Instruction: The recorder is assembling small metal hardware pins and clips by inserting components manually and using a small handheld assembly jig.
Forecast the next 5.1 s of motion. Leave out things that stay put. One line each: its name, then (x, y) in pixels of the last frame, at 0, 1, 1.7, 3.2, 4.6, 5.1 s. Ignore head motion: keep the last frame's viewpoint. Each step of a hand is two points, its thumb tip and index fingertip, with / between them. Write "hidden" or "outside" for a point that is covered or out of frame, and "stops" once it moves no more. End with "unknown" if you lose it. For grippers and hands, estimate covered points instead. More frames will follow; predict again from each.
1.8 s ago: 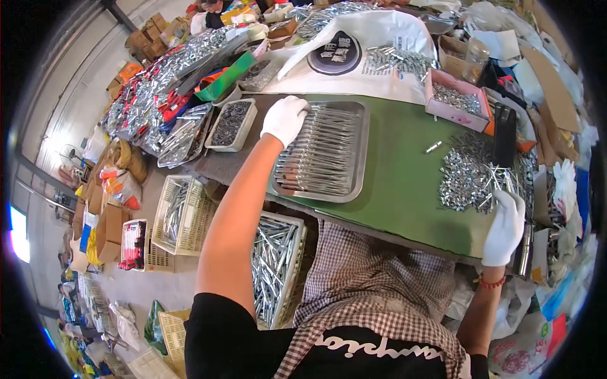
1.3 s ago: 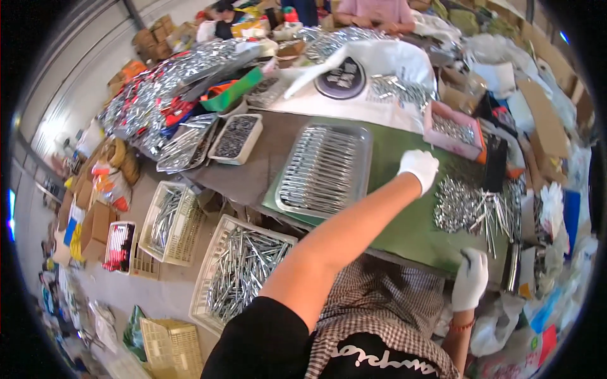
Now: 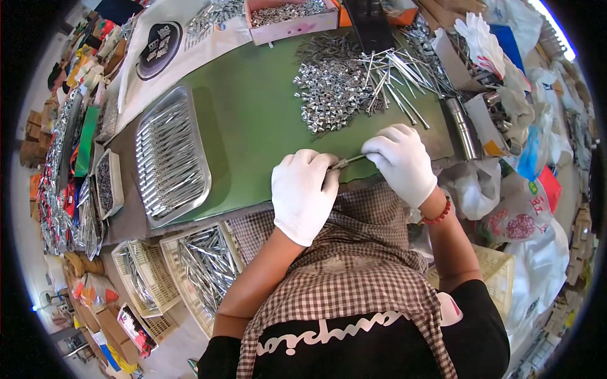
short metal sleeve: (338, 165) (339, 164) (338, 164) (180, 116) hidden hidden
thin metal rod: (358, 157) (368, 152) (352, 156) (216, 91) hidden hidden
left hand: (332, 170)/(332, 166) (331, 171)/(331, 165) (333, 172)/(329, 164) (192, 119)/(192, 115) (254, 12)/(256, 4) (235, 32)/(226, 33)
right hand: (371, 154)/(369, 149) (371, 100)/(371, 96) (354, 159)/(345, 152) (450, 113)/(455, 100) (450, 128)/(450, 121) (445, 123)/(445, 117)

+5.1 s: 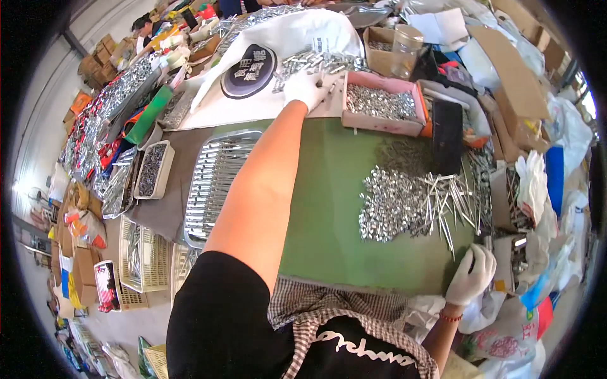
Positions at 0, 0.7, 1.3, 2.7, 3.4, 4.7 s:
handful of metal sleeves: (318, 82) (317, 158) (332, 173) stops
short metal sleeve: hidden hidden hidden (357, 258) (372, 265) (374, 267)
left hand: (326, 90)/(318, 86) (354, 169)/(345, 158) (273, 83)/(273, 78) (351, 263)/(352, 258) (365, 268)/(367, 262) (366, 272)/(369, 265)
right hand: (472, 252)/(475, 246) (450, 236)/(458, 235) (448, 241)/(456, 237) (442, 215)/(439, 209) (400, 267)/(398, 261) (419, 230)/(419, 224)

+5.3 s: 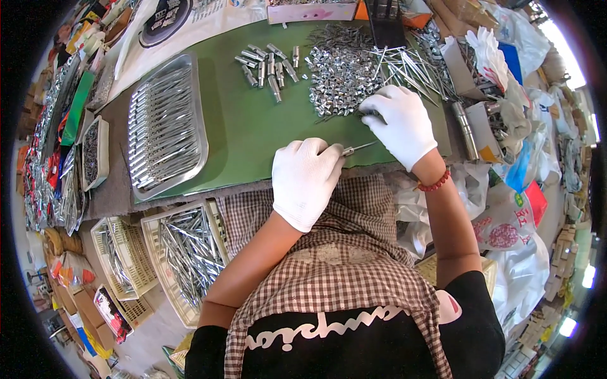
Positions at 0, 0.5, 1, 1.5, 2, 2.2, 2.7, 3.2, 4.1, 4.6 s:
cylindrical steel hand tool: (465, 131) (465, 131) (465, 131) (459, 123) (370, 163) (445, 136) (457, 138) stops
short metal sleeve: (345, 152) (346, 152) (346, 151) (346, 151) (344, 149) (346, 150) (233, 144) (145, 147) hidden hidden
thin metal rod: (365, 145) (368, 144) (370, 143) (373, 142) (380, 133) (372, 138) (260, 132) (168, 138) hidden hidden
short metal sleeve: (275, 89) (275, 89) (275, 89) (275, 89) (275, 89) (275, 89) (275, 89) (275, 89) (326, 132) (353, 156)
thin metal rod: hidden hidden hidden hidden hidden hidden hidden hidden (403, 131) (369, 149)
left hand: (339, 161)/(338, 152) (339, 161)/(338, 152) (334, 164)/(332, 157) (339, 159)/(338, 152) (341, 159)/(339, 151) (343, 158)/(341, 148) (209, 111)/(208, 105) (151, 163)/(151, 154) (285, 98)/(275, 94) (339, 163)/(344, 156)
right hand: (368, 114)/(368, 112) (364, 148)/(358, 143) (352, 162)/(351, 155) (452, 138)/(464, 115) (368, 181)/(382, 141) (433, 149)/(448, 125) (429, 117)/(435, 114) (452, 122)/(452, 117) (410, 136)/(406, 126) (382, 150)/(380, 146)

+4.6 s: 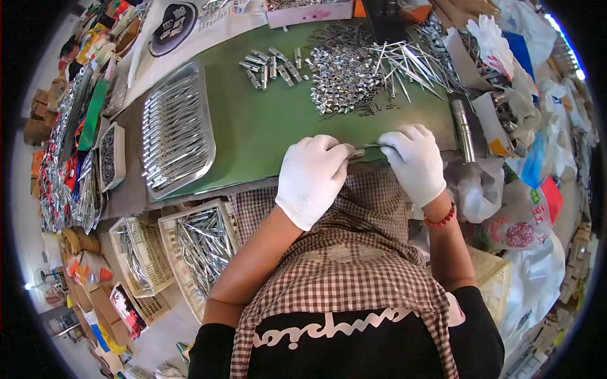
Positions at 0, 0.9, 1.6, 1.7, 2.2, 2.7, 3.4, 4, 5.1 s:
cylindrical steel hand tool: (463, 131) (463, 131) (463, 131) (463, 131) (463, 131) (386, 155) (461, 118) hidden (466, 131)
short metal sleeve: (355, 153) (354, 154) (352, 154) (349, 154) (355, 152) (352, 152) (283, 163) (224, 175) hidden
thin metal rod: (374, 146) (384, 145) (365, 148) (368, 148) (385, 143) (384, 131) (381, 142) (257, 162) hidden
left hand: (343, 161)/(347, 153) (346, 161)/(345, 156) (347, 162)/(345, 154) (345, 163)/(343, 155) (346, 160)/(348, 152) (345, 160)/(344, 153) (359, 152)/(357, 148) (228, 178)/(225, 172) (217, 96)/(221, 86)
right hand: (387, 147)/(384, 143) (402, 110)/(403, 106) (369, 150)/(361, 138) (367, 155)/(359, 144) (444, 136)/(452, 110) (392, 179)/(395, 139) (459, 119)/(465, 102) (441, 99)/(443, 95) (419, 114)/(422, 110)

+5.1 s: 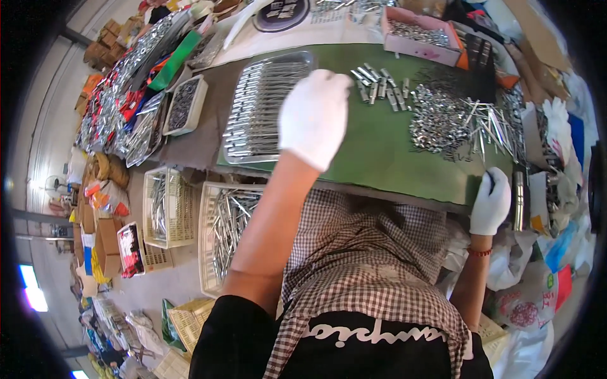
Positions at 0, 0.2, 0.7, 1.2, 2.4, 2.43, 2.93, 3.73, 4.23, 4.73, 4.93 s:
cylindrical steel hand tool: (519, 200) (519, 200) (519, 200) (519, 200) (519, 200) (519, 200) (519, 200) (523, 197) (454, 204) hidden hidden
short metal sleeve: (362, 92) (369, 105) (382, 138) (421, 180) (436, 189) (437, 190) (436, 188) (439, 190) (434, 192) (357, 158) (322, 145)
thin metal rod: hidden (483, 170) (456, 182) (446, 189) (457, 190) (456, 190) (459, 189) (463, 188) (466, 192) (455, 197) (435, 190)
left hand: (334, 93)/(338, 85) (361, 88)/(366, 86) (378, 144)/(378, 140) (414, 182)/(415, 175) (427, 195)/(432, 186) (427, 195)/(432, 186) (428, 195)/(429, 187) (430, 193)/(433, 185) (429, 195)/(433, 186) (433, 195)/(430, 193) (402, 186)/(398, 182)
right hand: (487, 174)/(490, 171) (487, 180)/(490, 176) (467, 192)/(468, 188) (459, 195)/(460, 192) (470, 167)/(470, 163) (470, 168)/(470, 165) (446, 190)/(445, 185) (514, 202)/(532, 181) (444, 223)/(468, 190) (510, 172)/(516, 159) (502, 143)/(502, 137)

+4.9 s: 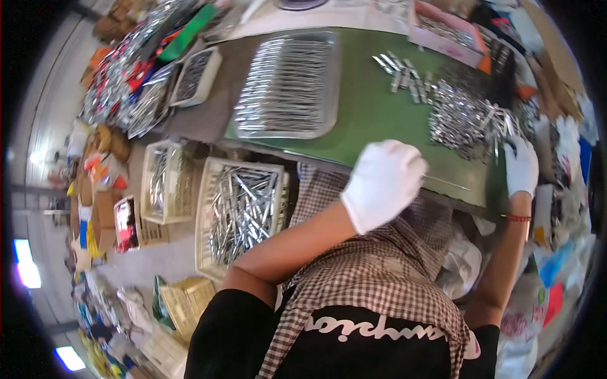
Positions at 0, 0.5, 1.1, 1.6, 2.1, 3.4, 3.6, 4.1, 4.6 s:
short metal sleeve: (334, 126) (252, 96) hidden hidden hidden hidden hidden hidden hidden
thin metal rod: (447, 183) (282, 97) hidden hidden hidden hidden hidden hidden hidden
short metal sleeve: (396, 81) (396, 81) (417, 115) (435, 148) (442, 174) stops
thin metal rod: hidden hidden (501, 150) (488, 161) (455, 178) (453, 178) (456, 179) hidden hidden
left hand: (414, 176)/(410, 171) (250, 98)/(253, 94) (388, 85)/(385, 80) (417, 148)/(424, 136) (430, 177)/(434, 170) (433, 180)/(436, 171) (435, 181)/(437, 172) (429, 178)/(430, 171) (428, 175)/(434, 166)
right hand: (510, 146)/(511, 140) (509, 136)/(512, 131) (514, 149)/(508, 139) (492, 167)/(491, 162) (466, 184)/(467, 181) (463, 181)/(460, 174) (454, 179)/(454, 171) (448, 185)/(451, 173) (457, 186)/(463, 168)

